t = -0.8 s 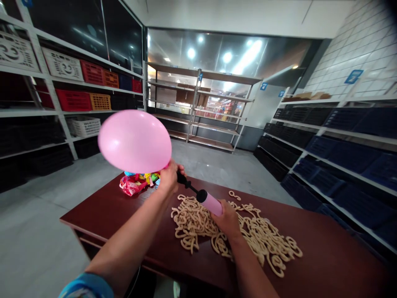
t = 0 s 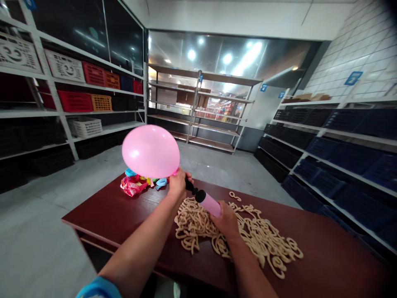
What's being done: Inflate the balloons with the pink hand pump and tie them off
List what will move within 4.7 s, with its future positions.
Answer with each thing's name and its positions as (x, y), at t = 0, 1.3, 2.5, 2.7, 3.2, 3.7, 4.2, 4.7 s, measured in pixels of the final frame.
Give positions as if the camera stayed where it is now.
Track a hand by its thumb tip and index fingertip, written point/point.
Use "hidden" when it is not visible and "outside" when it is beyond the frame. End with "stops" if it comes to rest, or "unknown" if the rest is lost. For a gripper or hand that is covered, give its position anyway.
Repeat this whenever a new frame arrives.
pink balloon: (151, 151) (105, 143) (162, 155) (138, 155) (135, 156) (129, 143) (146, 153) (144, 171)
pink hand pump: (207, 201) (208, 200) (208, 202) (207, 201) (207, 201) (207, 200) (209, 201) (214, 211)
left hand: (183, 166)/(185, 173) (166, 152)/(166, 162) (188, 171)/(190, 177) (180, 164)/(181, 172) (181, 163)/(182, 171) (176, 161)/(175, 170) (186, 167)/(188, 175) (183, 177)/(186, 185)
right hand: (214, 211)/(216, 203) (215, 210)/(217, 203) (215, 211)/(217, 206) (215, 211)/(216, 204) (215, 211)/(218, 207) (215, 211)/(216, 203) (213, 211)/(217, 206) (200, 210)/(205, 193)

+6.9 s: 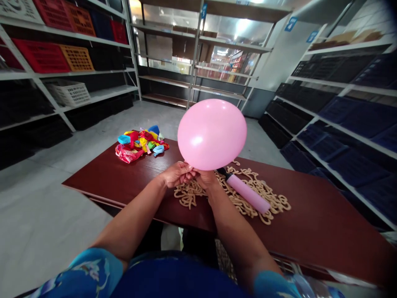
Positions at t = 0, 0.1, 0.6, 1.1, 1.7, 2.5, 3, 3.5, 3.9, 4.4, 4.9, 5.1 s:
pink balloon: (212, 134) (224, 142) (199, 134) (162, 127) (193, 144) (193, 139) (180, 141) (222, 137) (175, 138) (186, 140) (184, 145) (182, 143)
beige plastic hook: hidden hidden hidden (190, 166) (186, 169) (177, 154) (187, 168) (188, 169) (190, 170) (188, 165) stops
beige plastic hook: hidden hidden hidden hidden hidden (187, 179) (161, 173) (171, 167) (168, 170) (173, 177) stops
left hand: (194, 168)/(194, 172) (194, 169)/(191, 173) (178, 158)/(173, 162) (167, 155)/(167, 157) (183, 161)/(185, 165) (182, 167)/(183, 171) (179, 159)/(178, 164) (193, 158)/(190, 161) (186, 159)/(186, 166) (186, 162)/(189, 167) (187, 164)/(189, 170) (187, 165)/(189, 170)
right hand: (191, 166)/(190, 168) (194, 164)/(190, 167) (189, 167)/(189, 162) (192, 167)/(191, 166) (191, 169)/(188, 168) (176, 145)/(173, 143) (191, 162)/(187, 170) (192, 164)/(186, 161) (191, 167)/(190, 169) (190, 165)/(189, 163) (189, 165)/(190, 165) (188, 166)/(190, 167)

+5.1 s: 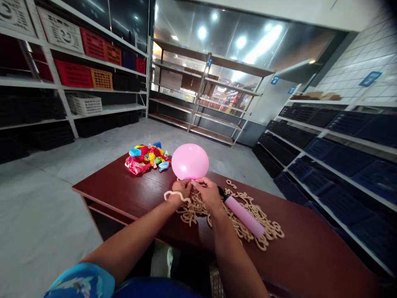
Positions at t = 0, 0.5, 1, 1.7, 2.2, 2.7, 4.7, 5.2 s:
pink hand pump: (239, 212) (239, 212) (239, 212) (239, 212) (239, 212) (239, 212) (231, 198) (206, 199)
light blue balloon: (164, 166) (164, 166) (164, 166) (164, 166) (164, 166) hidden hidden (178, 179)
beige plastic hook: (193, 183) (197, 186) (194, 185) (200, 189) (202, 193) (206, 173) hidden hidden
left hand: (192, 182)/(193, 186) (194, 182)/(195, 187) (192, 182)/(193, 185) (198, 187)/(197, 193) (204, 190)/(199, 197) (197, 187)/(198, 191) unknown
right hand: (194, 182)/(195, 184) (198, 184)/(197, 184) (196, 183)/(195, 182) (204, 182)/(204, 182) (208, 181)/(207, 181) (213, 166)/(213, 167) (234, 208)/(237, 200) (211, 208)/(213, 195)

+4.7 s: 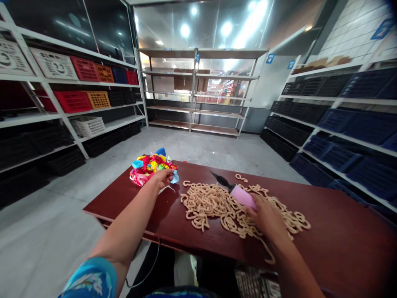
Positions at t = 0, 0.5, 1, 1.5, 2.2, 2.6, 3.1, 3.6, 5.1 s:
pink hand pump: (242, 196) (213, 202) (212, 204) (215, 206) (210, 205) (204, 188) (211, 179) (214, 174) (216, 177)
light blue balloon: hidden (182, 185) (181, 180) (178, 186) (171, 185) (166, 176) (172, 167) (177, 166) (179, 149)
right hand: (247, 206)/(249, 196) (222, 211)/(222, 196) (222, 213)/(222, 199) (225, 215)/(226, 200) (221, 214)/(221, 200) (212, 196)/(214, 181) (214, 186)/(220, 176) (219, 181)/(222, 174) (216, 186)/(220, 180)

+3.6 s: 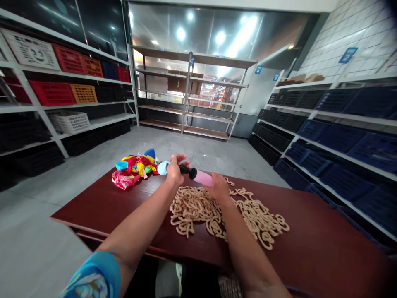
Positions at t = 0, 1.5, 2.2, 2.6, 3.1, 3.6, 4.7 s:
light blue balloon: (163, 168) (166, 150) (153, 140) (156, 146) (147, 132) (154, 139) (118, 113)
left hand: (175, 155)/(179, 157) (182, 151)/(186, 163) (172, 143)/(178, 155) (177, 146)/(180, 158) (174, 135)/(177, 149) (178, 142)/(181, 156) (165, 125)/(169, 142)

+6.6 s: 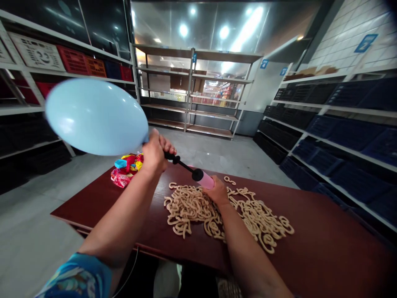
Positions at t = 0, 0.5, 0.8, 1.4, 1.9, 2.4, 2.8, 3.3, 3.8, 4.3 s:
light blue balloon: (96, 117) (149, 140) (137, 134) (140, 115) (119, 114) (145, 125) (136, 127) (123, 110) (131, 123) (135, 116)
left hand: (158, 127)/(160, 145) (180, 149)/(183, 160) (175, 143)/(177, 157) (180, 143)/(187, 144) (173, 142)/(170, 145) (181, 151)/(178, 154) (177, 152)/(174, 154) (174, 145)/(171, 149) (177, 150)/(174, 154) (180, 150)/(177, 154)

